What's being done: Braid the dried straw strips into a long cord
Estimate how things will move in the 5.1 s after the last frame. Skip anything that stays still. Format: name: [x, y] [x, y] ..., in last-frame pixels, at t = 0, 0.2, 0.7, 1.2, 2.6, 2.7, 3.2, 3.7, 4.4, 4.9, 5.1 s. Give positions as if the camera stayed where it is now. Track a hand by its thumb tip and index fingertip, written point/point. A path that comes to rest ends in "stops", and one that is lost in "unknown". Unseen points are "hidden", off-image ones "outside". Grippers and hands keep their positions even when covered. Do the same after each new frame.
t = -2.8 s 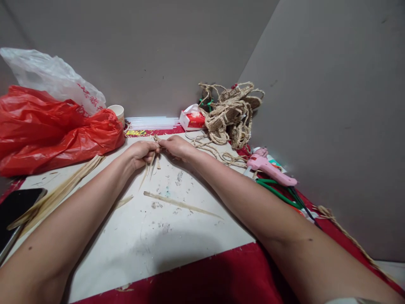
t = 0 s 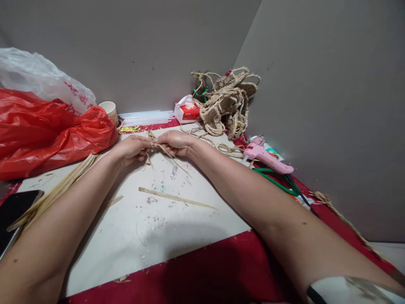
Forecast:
dried straw strip: [177, 198] [177, 198] [177, 198] [177, 198] [178, 206] [171, 217] [136, 185] [150, 173] [146, 180] [149, 175] [149, 175]
left hand: [156, 147]/[157, 147] [154, 147]/[156, 148] [132, 136]/[135, 134] [162, 148]/[156, 145] [155, 191]/[152, 194] [150, 191]/[153, 189] [142, 157]/[140, 149] [155, 150]/[152, 141] [156, 150]/[154, 141] [157, 145]/[157, 149] [156, 146]/[155, 147]

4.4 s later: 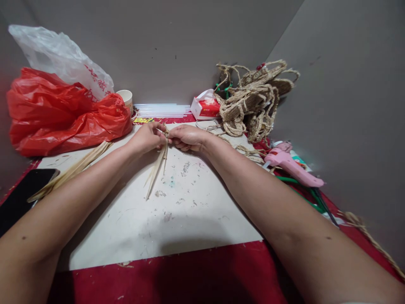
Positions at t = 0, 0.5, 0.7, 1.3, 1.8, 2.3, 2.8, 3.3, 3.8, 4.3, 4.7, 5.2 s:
left hand: [169, 142]/[168, 133] [170, 138]/[170, 142] [169, 138]/[168, 139] [163, 140]/[159, 143] [167, 148]/[166, 149] [163, 138]/[165, 139] [168, 139]/[166, 139] [168, 140]/[167, 142] [170, 142]/[167, 144] [170, 140]/[164, 141] [170, 141]/[164, 142] [170, 139]/[168, 141]
right hand: [168, 139]/[172, 141] [170, 134]/[175, 135] [170, 134]/[175, 135] [166, 138]/[171, 140] [166, 138]/[176, 136] [167, 138]/[169, 138] [168, 139]/[171, 141] [169, 141]/[170, 146] [174, 142]/[176, 147] [169, 143]/[169, 151] [167, 160]/[171, 167] [166, 133]/[169, 142]

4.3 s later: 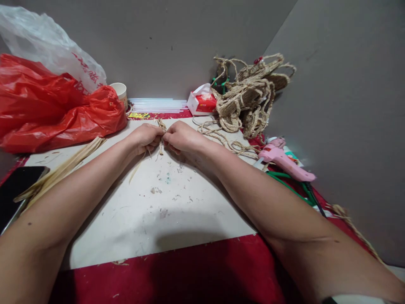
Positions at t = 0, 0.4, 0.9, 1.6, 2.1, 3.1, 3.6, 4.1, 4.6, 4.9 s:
braided straw cord: [162, 127] [160, 128] [160, 128] [161, 131] [161, 128] [161, 131] [160, 132] [159, 135] stops
dried straw strip: [112, 186] [112, 186] [112, 186] [112, 186] [112, 186] [112, 186] [112, 186] [112, 186] [112, 186] [56, 225]
left hand: [166, 136]/[159, 136] [166, 137]/[159, 138] [166, 134]/[163, 137] [162, 140]/[164, 143] [171, 145]/[175, 146] [153, 137]/[155, 136] [153, 106]/[154, 111] outside [78, 186]/[71, 190] [66, 201]/[51, 213]
right hand: [164, 139]/[164, 147] [162, 156]/[166, 163] [161, 128]/[165, 138] [164, 137]/[167, 140] [163, 138]/[172, 135] [165, 139]/[168, 142] [165, 141]/[167, 143] [162, 142]/[165, 145] stops

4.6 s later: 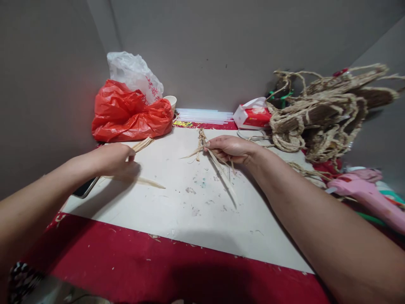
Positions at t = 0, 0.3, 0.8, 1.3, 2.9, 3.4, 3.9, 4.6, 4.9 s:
braided straw cord: [202, 140] [202, 140] [202, 139] [205, 132] [205, 137] [207, 135] stops
dried straw strip: [138, 181] [130, 185] [158, 185] [192, 161] hidden [197, 166] [187, 159] hidden hidden
left hand: [135, 167]/[130, 170] [126, 176]/[116, 181] [172, 161]/[174, 156] [209, 141]/[201, 142] unknown
right hand: [205, 148]/[208, 152] [204, 148]/[207, 152] [204, 147]/[208, 148] [204, 142]/[217, 143] [204, 146]/[214, 146] [204, 141]/[217, 142] [202, 141]/[213, 143] [205, 142]/[210, 145] [205, 138]/[213, 143]

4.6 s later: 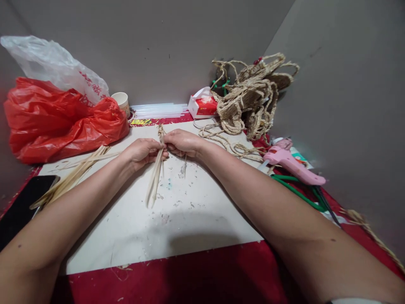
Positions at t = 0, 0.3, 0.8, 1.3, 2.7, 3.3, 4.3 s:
left hand: [163, 147]/[163, 146] [164, 147]/[160, 147] [165, 144]/[158, 144] [164, 142]/[157, 143] [163, 135]/[159, 135] [165, 134]/[159, 135] [164, 137]/[159, 139]
right hand: [162, 143]/[167, 146] [161, 140]/[169, 144] [162, 140]/[172, 141] [162, 143]/[168, 146] [162, 140]/[172, 138] [164, 139]/[170, 138] [162, 139]/[169, 142]

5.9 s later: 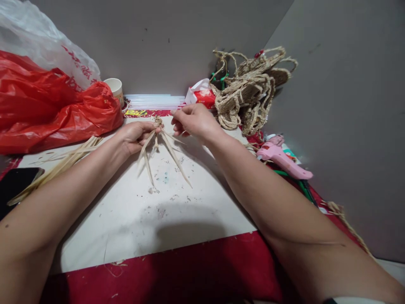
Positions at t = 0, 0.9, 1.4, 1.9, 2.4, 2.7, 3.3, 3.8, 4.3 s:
left hand: [158, 130]/[158, 123] [158, 128]/[161, 123] [161, 132]/[160, 133] [161, 137]/[163, 140] [158, 137]/[158, 141] [165, 138]/[163, 139] [159, 131]/[160, 131] [161, 136]/[160, 139] [165, 137]/[162, 141]
right hand: [165, 117]/[170, 128] [160, 134]/[158, 134] [162, 131]/[166, 136] [161, 134]/[164, 139] [161, 136]/[162, 140] [158, 135]/[166, 138] [161, 134]/[166, 135] [162, 138]/[164, 142] [164, 140]/[168, 144]

